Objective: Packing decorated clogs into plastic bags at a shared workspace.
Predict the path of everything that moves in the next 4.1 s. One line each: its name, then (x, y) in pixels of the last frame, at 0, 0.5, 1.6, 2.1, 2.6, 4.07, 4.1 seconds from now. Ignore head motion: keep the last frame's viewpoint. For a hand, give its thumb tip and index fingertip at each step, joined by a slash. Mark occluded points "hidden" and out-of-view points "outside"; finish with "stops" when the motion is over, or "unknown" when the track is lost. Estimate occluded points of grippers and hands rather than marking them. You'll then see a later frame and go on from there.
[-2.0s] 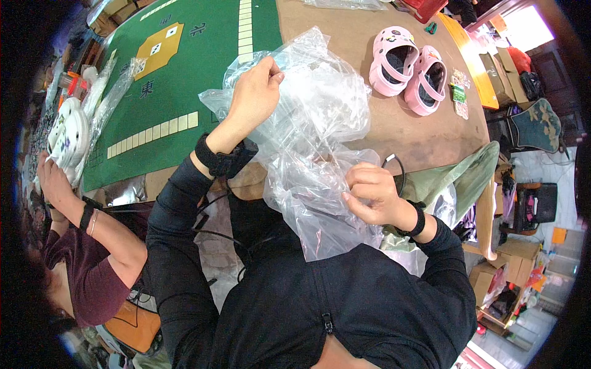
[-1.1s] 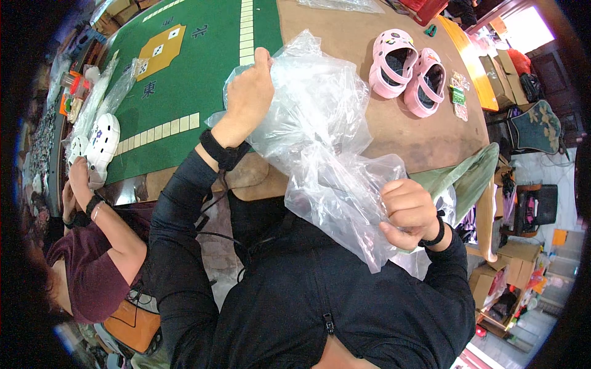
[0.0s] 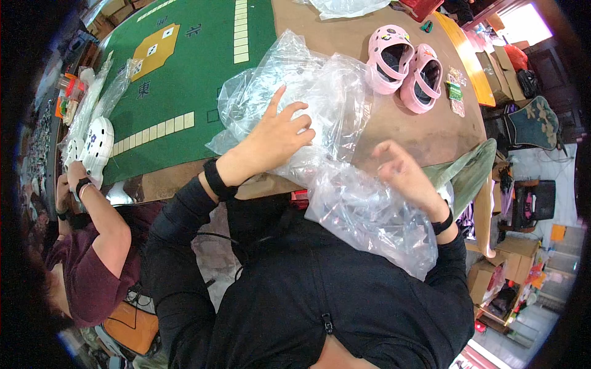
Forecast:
clear plastic bag: (369, 217) (388, 221) (388, 217) (396, 233) (388, 231) (448, 233) (456, 228)
clear plastic bag: (300, 111) (299, 113) (300, 115) (304, 122) (301, 124) (303, 133) (303, 132)
left hand: (305, 143)/(304, 140) (294, 137)/(299, 134) (302, 148)/(316, 142) (319, 172)/(322, 169) (310, 183)/(313, 182) (283, 173)/(287, 174) (280, 173)/(285, 174)
right hand: (375, 170)/(375, 166) (388, 203)/(386, 198) (400, 187)/(401, 181) (420, 196)/(415, 202) (396, 203)/(401, 205) (487, 218)/(476, 217) (505, 222)/(494, 222)

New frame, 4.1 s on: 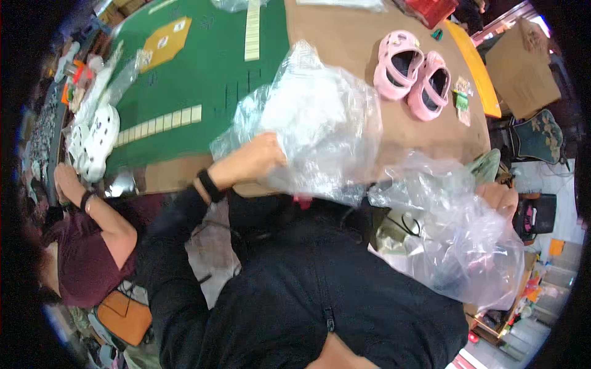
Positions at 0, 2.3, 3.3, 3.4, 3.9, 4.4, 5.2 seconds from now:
clear plastic bag: (457, 231) (510, 49) (357, 81) (353, 81) (337, 84) (311, 126) (337, 134)
clear plastic bag: (309, 129) (287, 82) (239, 170) (242, 183) (256, 187) (244, 197) (250, 200)
left hand: (285, 168)/(289, 170) outside (191, 76)/(202, 86) (188, 80)/(196, 100) (218, 83)/(216, 105) (203, 118)/(203, 131) (210, 139)/(199, 152)
right hand: (505, 226)/(493, 226) (490, 61)/(485, 57) (403, 84)/(396, 77) (397, 79)/(389, 72) (430, 25)/outside (313, 96)/(301, 83) (343, 91)/(355, 91)

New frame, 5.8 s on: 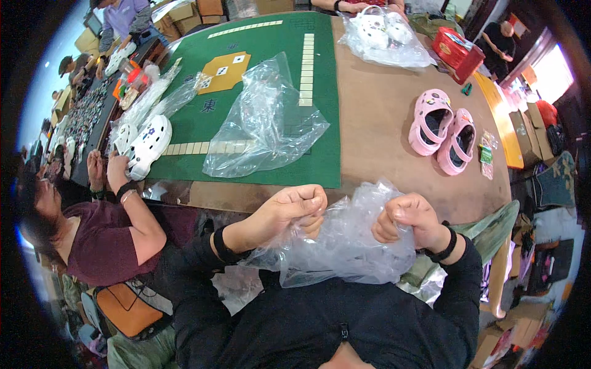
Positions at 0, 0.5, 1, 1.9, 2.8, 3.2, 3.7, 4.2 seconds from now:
clear plastic bag: (369, 226) (418, 166) (458, 108) (378, 63) (363, 112) (366, 133) (363, 115) (339, 151)
clear plastic bag: (305, 254) (218, 133) (292, 87) (270, 142) (263, 150) stops
left hand: (318, 197)/(314, 212) (79, 31)/(88, 28) (295, 150)/(304, 141) (254, 193)/(257, 148) (314, 175)/(304, 151) (343, 162)/(336, 151) (298, 122)/(299, 126) (304, 181)/(301, 175)
right hand: (403, 215)/(408, 232) (510, 114)/(496, 100) (514, 104)/(506, 98) (430, 63)/(417, 56) (404, 129)/(397, 127) (408, 147)/(413, 122) (416, 147)/(422, 124) (381, 203)/(387, 195)

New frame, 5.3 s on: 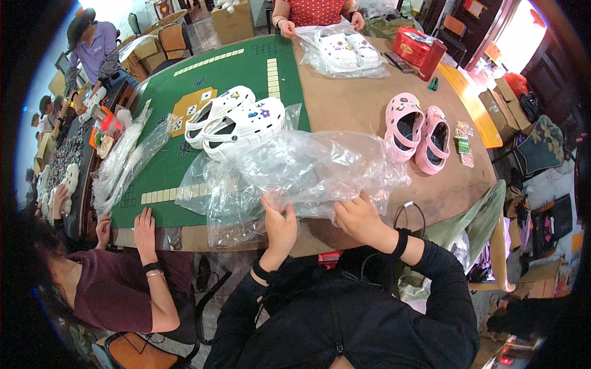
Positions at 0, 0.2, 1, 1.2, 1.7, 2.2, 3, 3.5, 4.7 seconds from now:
clear plastic bag: (328, 171) (325, 172) (308, 187) (306, 187) (358, 160) (358, 131) (336, 152) (334, 167) (308, 158)
pair of white decorated clogs: (235, 122) (235, 122) (235, 122) (235, 122) (235, 122) (235, 122) (235, 122) (235, 122) (268, 66)
left hand: (286, 200)/(272, 188) (294, 204)/(293, 199) (306, 233)/(280, 203) (293, 219)/(266, 192) (264, 227)/(261, 218) (281, 203)/(280, 183) (307, 204)/(305, 194) (295, 208)/(292, 196) (293, 220)/(289, 199)
right hand: (336, 220)/(334, 203) (327, 210)/(340, 203) (295, 250)/(277, 228) (311, 236)/(288, 228) (331, 207)/(321, 190) (347, 206)/(346, 183) (342, 226)/(334, 207) (312, 153)/(303, 138) (261, 56)/(263, 56)

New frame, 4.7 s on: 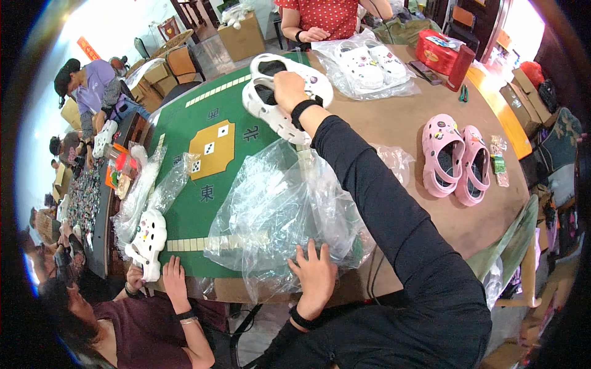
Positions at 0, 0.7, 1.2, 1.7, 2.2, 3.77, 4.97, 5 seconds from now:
clear plastic bag: (342, 198) (356, 198) (371, 211) (362, 212) (369, 218) (341, 190) (339, 201) (337, 200)
pair of pink decorated clogs: (456, 160) (456, 160) (456, 160) (456, 159) (448, 151) (468, 210) (405, 251) (405, 247)
pair of white decorated clogs: (286, 94) (294, 73) stops
left hand: (330, 265)/(324, 245) (321, 258)/(314, 245) (310, 256)/(306, 239) (325, 276)/(335, 258) (316, 255)/(322, 250) (319, 238)/(317, 233) (353, 263)/(349, 264) (355, 265)/(351, 266)
right hand: (278, 83)/(280, 83) (337, 283)/(325, 280) (386, 237)/(374, 218) (453, 163)/(454, 151) (438, 148)/(442, 137) (484, 221)/(481, 200) (427, 247)/(415, 238) (426, 246)/(414, 237)

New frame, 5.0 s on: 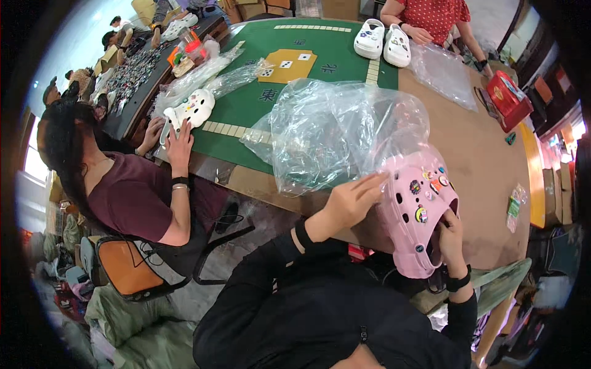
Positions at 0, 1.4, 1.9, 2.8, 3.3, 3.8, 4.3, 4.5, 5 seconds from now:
clear plastic bag: (388, 129) (415, 137) (417, 139) (414, 144) (423, 152) (420, 150) (419, 153) (419, 152) (423, 163)
pair of pink decorated clogs: (418, 208) (410, 208) (416, 210) (420, 201) (435, 194) (423, 193) (423, 195) (420, 194) (425, 200)
left hand: (376, 194)/(373, 192) (365, 171)/(373, 156) (375, 167)/(379, 158) (381, 190)/(394, 177) (399, 220)/(426, 216) (379, 203)/(392, 178) (224, 119)/(212, 108) (220, 121)/(208, 115) (210, 119)/(199, 113)
right hand: (434, 223)/(428, 208) (402, 237)/(403, 227) (398, 238)/(399, 229) (431, 221)/(431, 212) (436, 220)/(440, 212) (428, 214)/(433, 201) (428, 217)/(437, 201) (430, 214)/(435, 200) (444, 220)/(445, 210)

